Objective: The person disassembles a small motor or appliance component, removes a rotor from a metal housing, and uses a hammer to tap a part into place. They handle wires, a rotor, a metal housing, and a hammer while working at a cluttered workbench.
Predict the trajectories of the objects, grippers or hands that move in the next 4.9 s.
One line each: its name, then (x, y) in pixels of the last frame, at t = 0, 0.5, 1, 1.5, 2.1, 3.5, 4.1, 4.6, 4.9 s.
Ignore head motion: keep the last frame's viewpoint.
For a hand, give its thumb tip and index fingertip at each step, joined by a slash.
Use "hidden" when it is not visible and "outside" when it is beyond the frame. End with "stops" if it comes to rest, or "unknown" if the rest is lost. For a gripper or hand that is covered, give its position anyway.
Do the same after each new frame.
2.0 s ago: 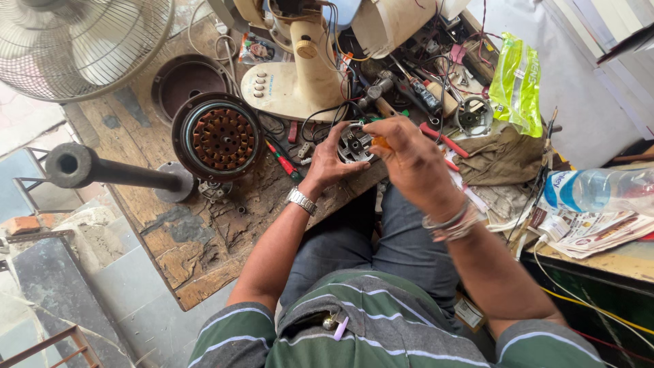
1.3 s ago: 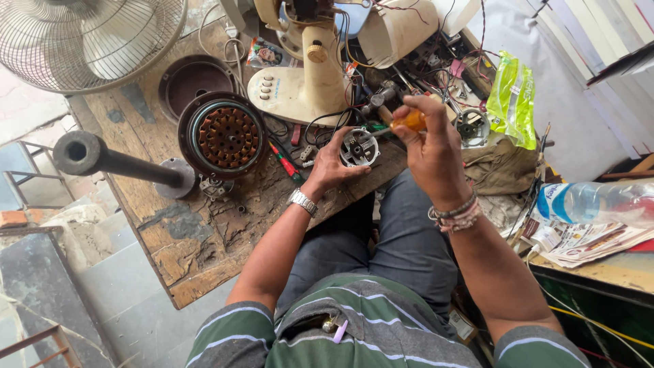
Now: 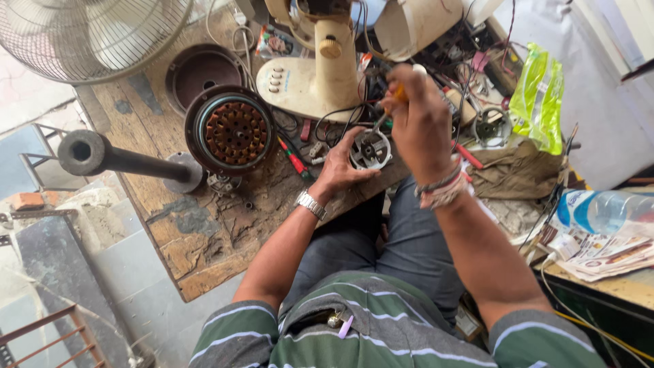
silver motor end housing with wires: (370, 150) (362, 146) (332, 136) (364, 141) (461, 53) outside outside outside outside
orange-handled screwdriver: (393, 102) (447, 122) (395, 101) (398, 95) stops
left hand: (377, 175)/(363, 129) (369, 171)/(357, 125) (344, 153)/(323, 120) (359, 173)/(349, 116) outside outside outside outside outside
right hand: (388, 93)/(394, 74) (439, 124)/(462, 103) (386, 140)/(375, 116) (372, 170)/(380, 118) (453, 94)/(499, 28) outside outside outside outside

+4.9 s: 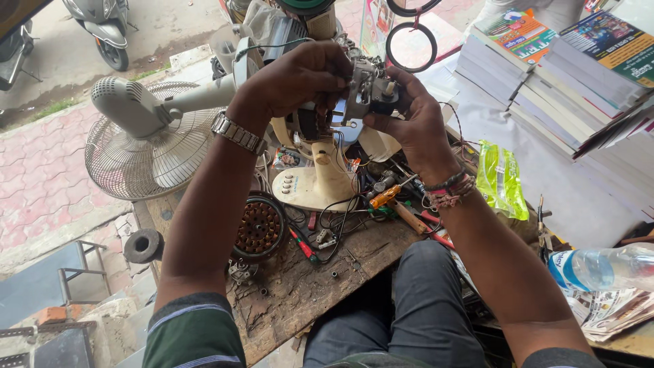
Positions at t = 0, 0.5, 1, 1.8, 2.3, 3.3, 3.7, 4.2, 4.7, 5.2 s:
silver motor end housing with wires: (370, 90) (364, 87) (371, 90) (374, 102) (358, 112) (362, 118) (366, 120) (355, 113) (348, 113) (341, 110)
left hand: (344, 81)/(349, 75) (340, 77)/(338, 64) (354, 104)/(355, 94) (362, 99)/(362, 91) (326, 113)/(332, 71) (340, 116)/(332, 90) (340, 115)/(326, 82) (326, 98)/(330, 54) (323, 66)/(306, 29) (314, 63)/(301, 50)
right hand: (368, 124)/(385, 73) (361, 119)/(377, 66) (359, 120)/(381, 64) (362, 133)/(380, 75) (352, 140)/(374, 85) (363, 143)/(380, 93) (364, 145)/(381, 99) (347, 141)/(365, 94) (335, 139)/(357, 83) (326, 138)/(350, 82)

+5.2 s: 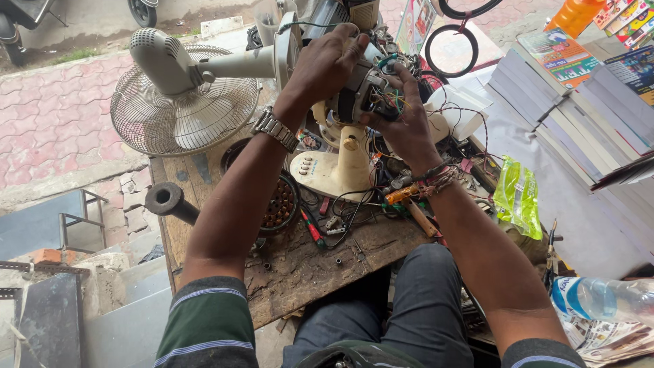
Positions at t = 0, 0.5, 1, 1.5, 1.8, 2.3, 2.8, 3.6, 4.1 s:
silver motor end housing with wires: (380, 94) (375, 99) (375, 92) (376, 97) (374, 99) (374, 96) (373, 101) (377, 76) (354, 92)
wooden-handled hammer: (417, 213) (415, 207) (414, 203) (412, 192) (430, 165) (433, 111) (409, 121) (380, 141) (416, 148)
cream table fan with exposed motor: (349, 142) (353, 143) (351, 136) (352, 139) (350, 140) (348, 139) (346, 145) (345, 134) (336, 135)
left hand: (362, 41)/(350, 28) (372, 37)/(363, 24) (361, 99)/(350, 30) (353, 104)/(346, 29) (351, 104)/(345, 27) (346, 102)/(340, 21) (351, 103)/(339, 21) (366, 80)/(318, 21) (333, 97)/(328, 19)
right hand: (360, 119)/(393, 67) (358, 125)/(412, 72) (417, 218)/(426, 200) (425, 208)/(424, 190) (439, 194)/(443, 173) (423, 135)/(409, 126) (406, 146)/(398, 136) (360, 156)/(366, 150) (407, 159)/(396, 157)

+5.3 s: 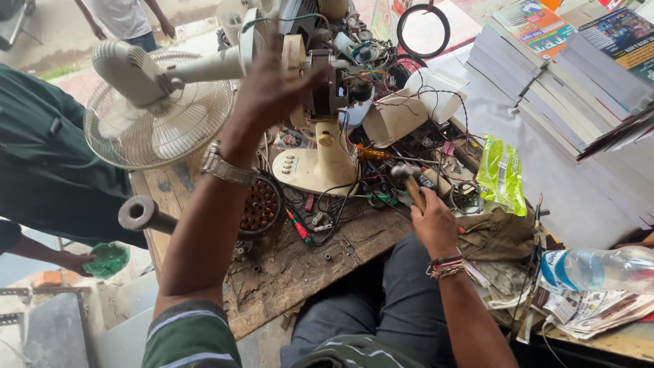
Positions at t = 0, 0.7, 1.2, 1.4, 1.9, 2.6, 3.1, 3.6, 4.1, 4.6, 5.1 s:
thin green plastic bag: (106, 260) (106, 260) (106, 260) (106, 260) (106, 260) (106, 260) (150, 258) (266, 232) (324, 241) (345, 229) (348, 233)
small steel mixer jar: (106, 261) (106, 261) (106, 261) (106, 261) (106, 261) (106, 261) (152, 260) (265, 234) (324, 246) (348, 236) (343, 244)
small metal bushing: (328, 258) (328, 258) (328, 258) (328, 258) (328, 258) (328, 258) (328, 258) (348, 238) (368, 219) (432, 184) (511, 150)
left hand: (318, 74)/(266, 11) (267, 81)/(267, 102) (267, 74)/(268, 98) (270, 83)/(272, 99) (296, 163)/(296, 169) (276, 267)/(280, 267) (167, 277)/(166, 279) (277, 267)/(273, 263) (321, 282)/(325, 282) (337, 269)/(347, 262) (327, 271)/(325, 245)
right hand: (412, 205)/(424, 187) (376, 232)/(372, 213) (378, 244)/(365, 225) (382, 244)/(366, 224) (372, 243)/(367, 227) (370, 243)/(366, 227) (369, 245)/(363, 231) (334, 265)/(334, 252) (370, 222)/(370, 214) (432, 187)/(436, 180) (515, 156)/(516, 150)

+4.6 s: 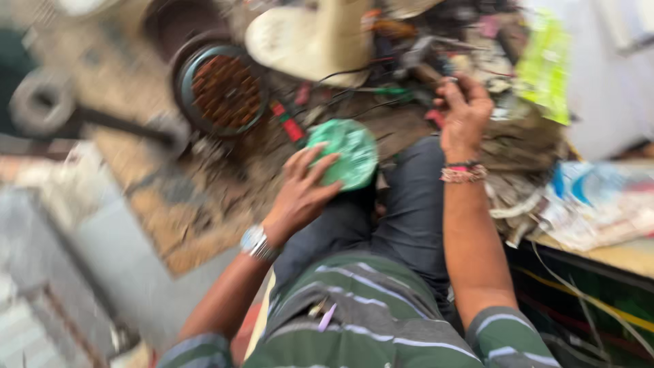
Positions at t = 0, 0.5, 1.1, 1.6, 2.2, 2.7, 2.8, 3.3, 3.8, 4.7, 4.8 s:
thin green plastic bag: (342, 154) (340, 162) (344, 161) (360, 150) (378, 134) (371, 134) (363, 130) (366, 134) (360, 141) (362, 128) (365, 129)
small steel mixer jar: (342, 155) (334, 165) (334, 167) (349, 155) (371, 154) (361, 140) (361, 140) (361, 140) (361, 140) (361, 130) (363, 132)
small metal bushing: (452, 80) (575, 35) hidden hidden hidden hidden hidden hidden hidden hidden hidden
left hand: (326, 189)/(339, 182) (314, 194)/(312, 164) (297, 174)/(299, 162) (309, 140)/(302, 127) (360, 147)/(359, 126) (337, 129)/(337, 119) (324, 123)/(327, 118) (345, 134)/(349, 127) (340, 115)/(344, 104) (329, 137)/(325, 130) (334, 151)/(329, 131)
right hand: (450, 82)/(456, 73) (581, 43)/(584, 32) (471, 67)/(479, 75) (358, 156)/(361, 147) (374, 140)/(376, 137) (388, 116)/(391, 109) (389, 112)/(395, 106) (375, 113)/(378, 101) (367, 100)/(362, 91) (385, 72)/(380, 71) (394, 65)/(388, 64)

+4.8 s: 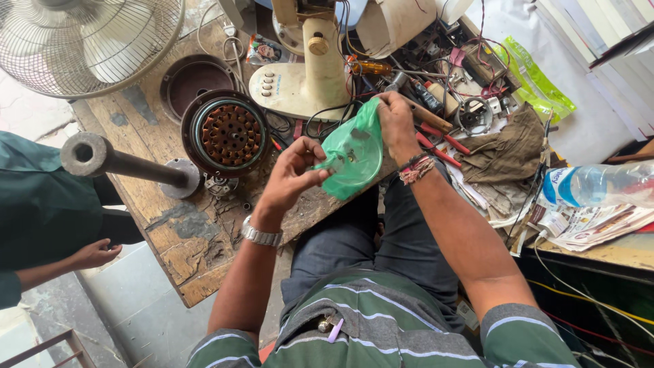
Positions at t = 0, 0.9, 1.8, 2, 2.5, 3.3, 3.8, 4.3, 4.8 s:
thin green plastic bag: (353, 152) (351, 164) (238, 133) (220, 118) (230, 83) stops
small steel mixer jar: (353, 156) (336, 167) (335, 148) (336, 149) (332, 150) (306, 166) (310, 166) (315, 177) (333, 188)
left hand: (326, 174)/(321, 157) (297, 185)/(277, 145) (194, 170)/(194, 162) (191, 155)/(194, 143) (262, 131)/(253, 115) (281, 165)/(299, 154) (273, 170)/(296, 157) (288, 169)/(293, 159) (345, 203)/(300, 154)
right hand: (377, 98)/(372, 97) (347, 178)/(341, 172) (368, 174)/(352, 173) (369, 175)/(352, 174) (358, 171)/(353, 164) (320, 200)/(307, 196) (319, 200)/(307, 195) (328, 187)/(329, 173) (330, 193)/(324, 165)

